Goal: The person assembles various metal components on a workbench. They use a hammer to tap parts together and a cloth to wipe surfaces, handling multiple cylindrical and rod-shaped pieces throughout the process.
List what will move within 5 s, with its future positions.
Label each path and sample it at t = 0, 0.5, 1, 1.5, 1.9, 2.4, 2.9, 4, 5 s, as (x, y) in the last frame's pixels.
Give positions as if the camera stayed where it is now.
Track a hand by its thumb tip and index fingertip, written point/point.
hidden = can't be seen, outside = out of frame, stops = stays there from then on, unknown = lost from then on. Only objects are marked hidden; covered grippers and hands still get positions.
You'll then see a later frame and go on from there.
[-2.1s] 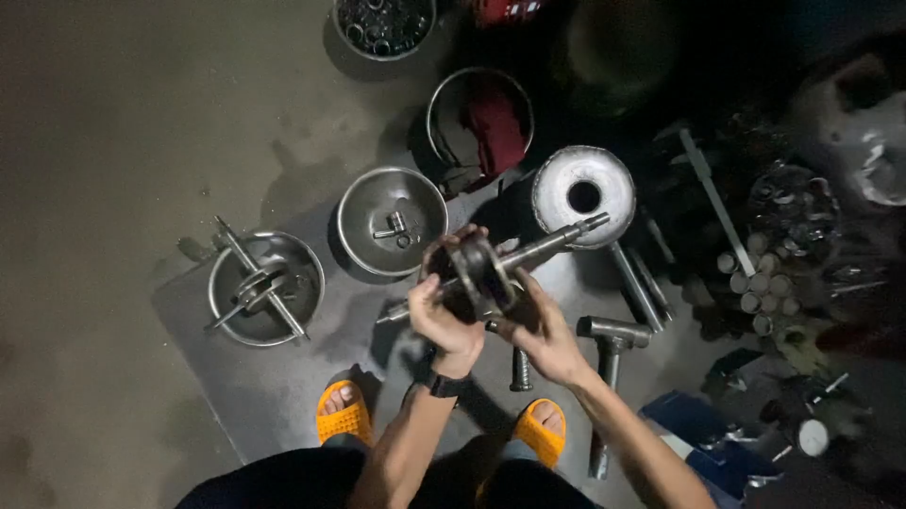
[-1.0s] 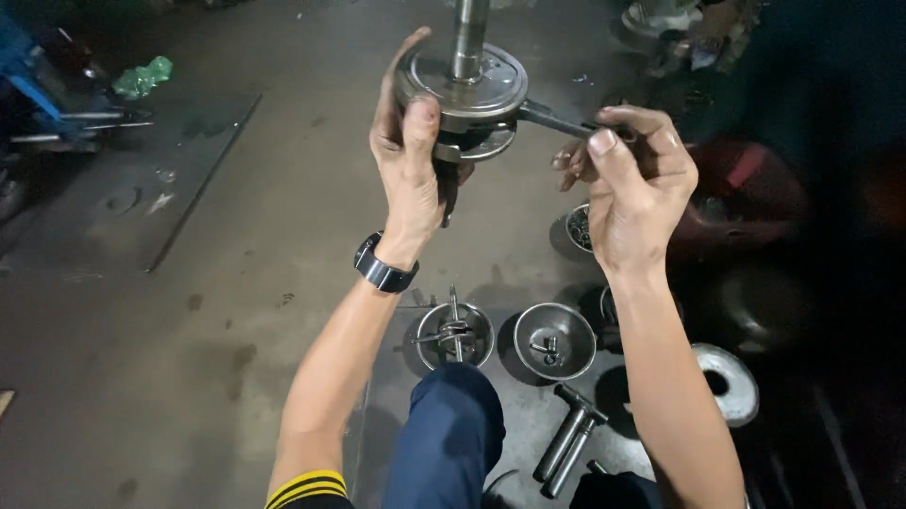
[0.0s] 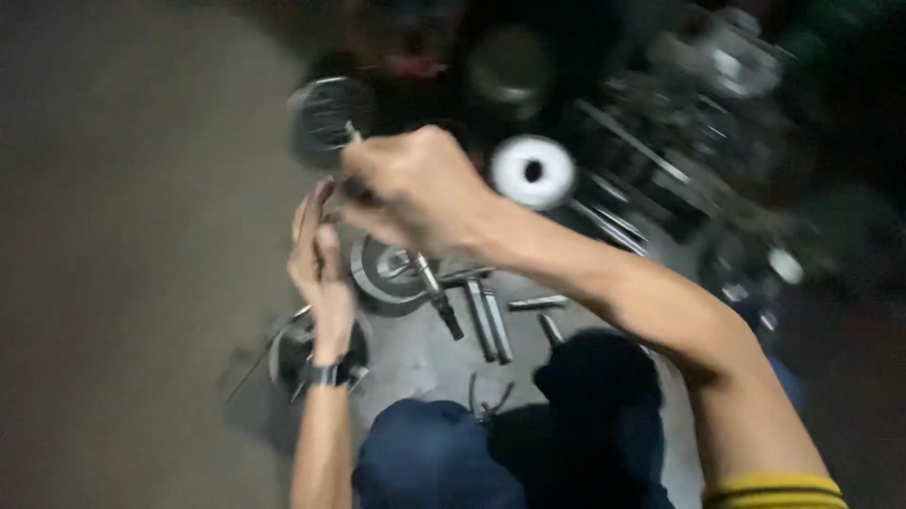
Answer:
steel crankshaft with connecting rod (thick webs): (389, 219) (603, 209) (731, 164) (767, 170) (797, 179) (809, 180) (800, 179) (751, 170) (567, 214)
brown oil squeeze bottle: hidden (891, 187) (810, 203) (882, 215) outside outside (892, 185) (825, 212) hidden
left hand: (321, 226)/(323, 185) (585, 193)/(587, 191) (717, 156)/(719, 151) (758, 158)/(768, 152) (803, 158)/(810, 154) (821, 165)/(824, 160) (800, 165)/(808, 157) (748, 166)/(761, 158) (512, 251)/(498, 203)
right hand: (339, 198)/(356, 183) (762, 197)/(756, 193) (748, 208)/(797, 194) (840, 241)/(874, 224) (895, 202)/(891, 185) (888, 201)/(874, 196) (879, 217)/(872, 210) (828, 247)/(834, 240) (585, 196)/(574, 193)

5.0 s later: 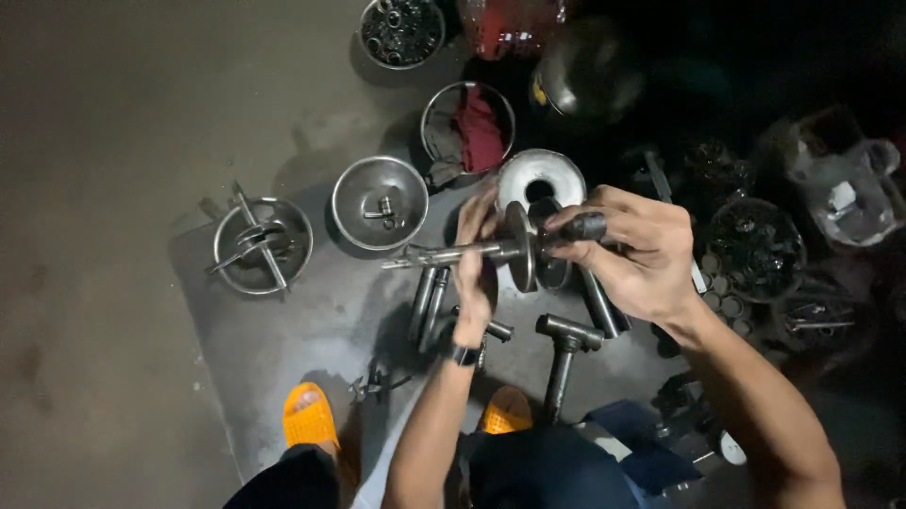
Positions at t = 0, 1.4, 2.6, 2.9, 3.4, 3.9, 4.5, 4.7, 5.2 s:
steel crankshaft with connecting rod (thick webs): (535, 246) (405, 309) (406, 304) (410, 317) (400, 298) (370, 294) (435, 307) (395, 291) (395, 285)
left hand: (466, 251)/(489, 196) (346, 288)/(398, 271) (330, 282)/(366, 268) (331, 292)/(368, 281) (327, 279)/(372, 262) (326, 270)/(371, 258) (328, 275)/(384, 266) (338, 267)/(384, 256) (346, 261)/(379, 256)
right hand: (546, 235)/(538, 224) (440, 305)/(434, 291) (412, 378)/(429, 398) (437, 279)/(452, 292) (393, 378)/(406, 400) (388, 391)/(377, 391) (493, 259)/(501, 260) (420, 408)/(428, 414) (509, 291)/(502, 279)

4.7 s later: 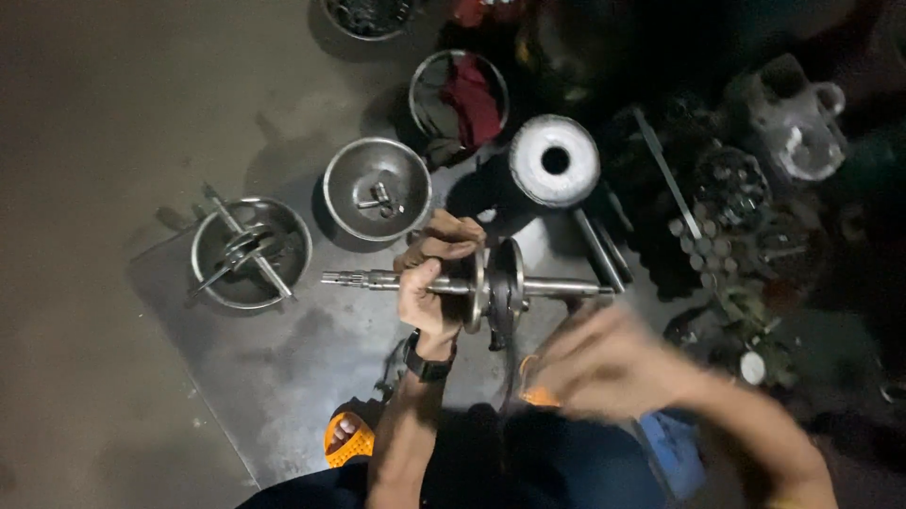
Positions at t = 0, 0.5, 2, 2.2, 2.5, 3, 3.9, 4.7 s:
steel crankshaft with connecting rod (thick webs): (495, 286) (466, 283) (454, 296) (431, 307) (382, 312) (399, 286) (391, 283) (377, 298)
left hand: (429, 269)/(474, 249) (426, 261)/(465, 250) (426, 236)/(426, 227) (395, 251)/(383, 238) (301, 273)/(319, 259) (224, 248)/(257, 209) (236, 256)/(253, 219) (336, 250)/(370, 264)
right hand: (554, 401)/(552, 406) (564, 267)/(554, 256) (493, 265)/(453, 274) (476, 271)/(439, 279) (406, 324)/(391, 306) (398, 330)/(447, 296) (390, 325)/(427, 285) (370, 277)/(377, 269)

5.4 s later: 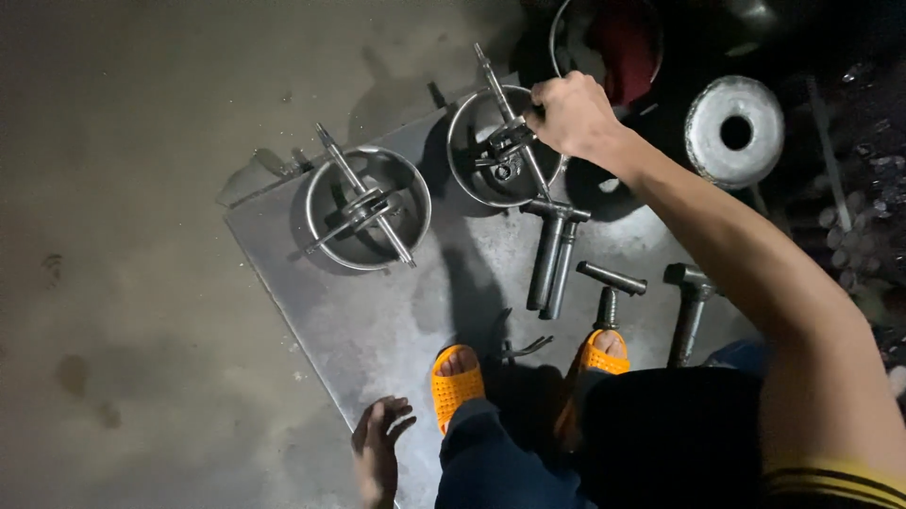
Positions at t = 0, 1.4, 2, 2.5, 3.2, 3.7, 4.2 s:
steel crankshaft with connecting rod (thin webs): (367, 206) (358, 216) (305, 338) (361, 321) (538, 262) (550, 269) (543, 271)
steel piston pin: hidden hidden hidden (431, 213) (596, 244) (608, 280) (598, 285)
left hand: (379, 403)/(397, 397) (345, 274)/(317, 247) (284, 353)/(289, 364) (349, 314)/(339, 321) (553, 240)/(555, 246) (576, 256)/(577, 260) (570, 270)/(567, 264)
right hand: (534, 113)/(541, 119) (353, 221)/(362, 211) (383, 223)/(389, 226) (426, 222)/(429, 209) (599, 270)/(611, 254) (590, 330)/(582, 240) (580, 328)/(575, 259)

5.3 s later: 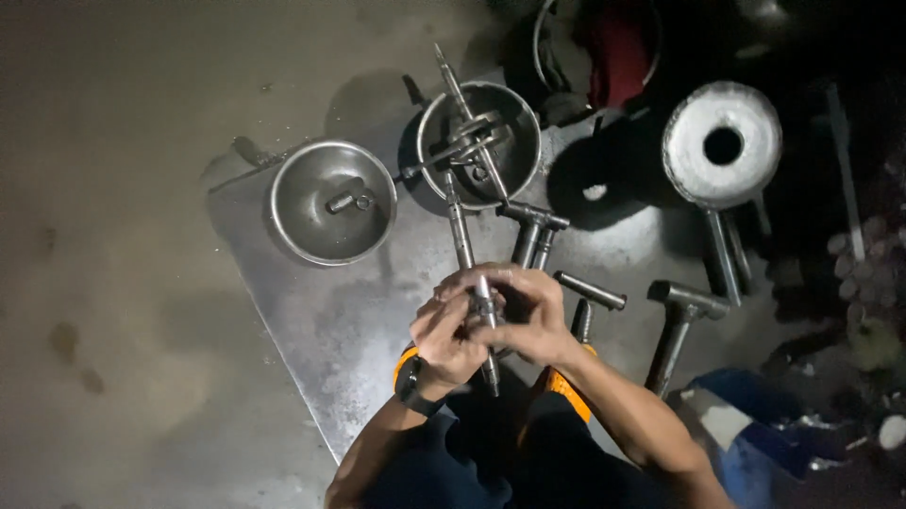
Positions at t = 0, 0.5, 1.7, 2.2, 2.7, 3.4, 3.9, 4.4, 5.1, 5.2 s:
steel crankshaft with connecting rod (thin webs): (471, 294) (458, 302) (472, 296) (439, 316) (466, 314) (452, 301) (443, 290) (426, 296) (428, 293) (436, 295)
small steel hammer: (528, 238) (528, 238) (528, 238) (541, 258) (540, 267) (582, 241) (543, 356) (575, 340) (500, 260) (499, 266)
steel piston pin: (484, 298) (477, 304) (469, 306) (450, 326) (484, 345) (463, 311) (473, 269) (459, 280) (452, 284) (461, 286)
left hand: (495, 320)/(488, 303) (421, 331)/(440, 330) (480, 318)/(481, 318) (456, 342)/(456, 336) (472, 342)/(482, 336) (468, 317)/(469, 307) (461, 304)/(464, 285) (450, 310)/(461, 290) (451, 291)/(451, 291) (464, 294)/(466, 295)
right hand: (465, 341)/(481, 276) (457, 339)/(454, 275) (536, 240)/(544, 219) (531, 275)/(569, 246) (583, 295)/(564, 252) (590, 274)/(606, 233) (557, 371)/(554, 310) (589, 360)/(597, 308) (501, 270)/(503, 261) (492, 290)/(501, 240)

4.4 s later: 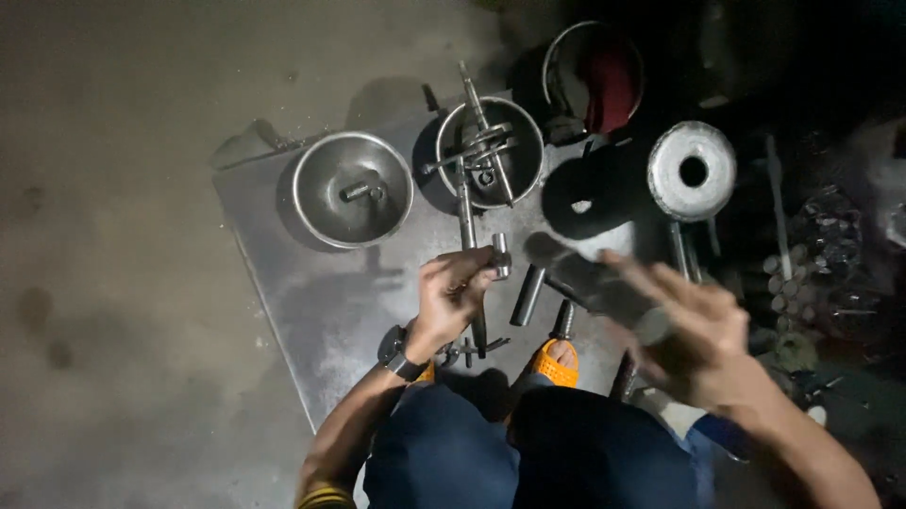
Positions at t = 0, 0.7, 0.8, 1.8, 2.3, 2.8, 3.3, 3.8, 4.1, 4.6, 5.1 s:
steel crankshaft with connecting rod (thin webs): (471, 266) (472, 265) (481, 265) (496, 275) (464, 272) (463, 251) (476, 268) (464, 264) (464, 269) (485, 270) (482, 289)
small steel hammer: (609, 297) (506, 256) (522, 251) (522, 251) (503, 255) (620, 258) (572, 299) (617, 294) (516, 254) (532, 246) (532, 246)
steel piston pin: (501, 253) (493, 257) (503, 258) (511, 276) (475, 264) (482, 248) (501, 255) (489, 254) (483, 257) (501, 266) (500, 285)
left hand: (493, 278)/(501, 262) (492, 264)/(492, 264) (505, 265)/(507, 266) (500, 280)/(512, 294) (470, 274)/(476, 272) (475, 265)/(472, 253) (508, 272)/(502, 268) (489, 267)/(490, 258) (476, 267)/(480, 266) (494, 276)/(499, 276) (478, 300)/(491, 288)
right hand: (616, 317)/(627, 272) (507, 265)/(508, 257) (516, 270)/(528, 226) (504, 296)/(496, 261) (505, 281)/(503, 257) (612, 290)/(603, 282) (557, 315)/(550, 272) (603, 308)/(609, 301) (513, 276)/(513, 254) (488, 309)/(491, 241) (490, 297)/(485, 265)

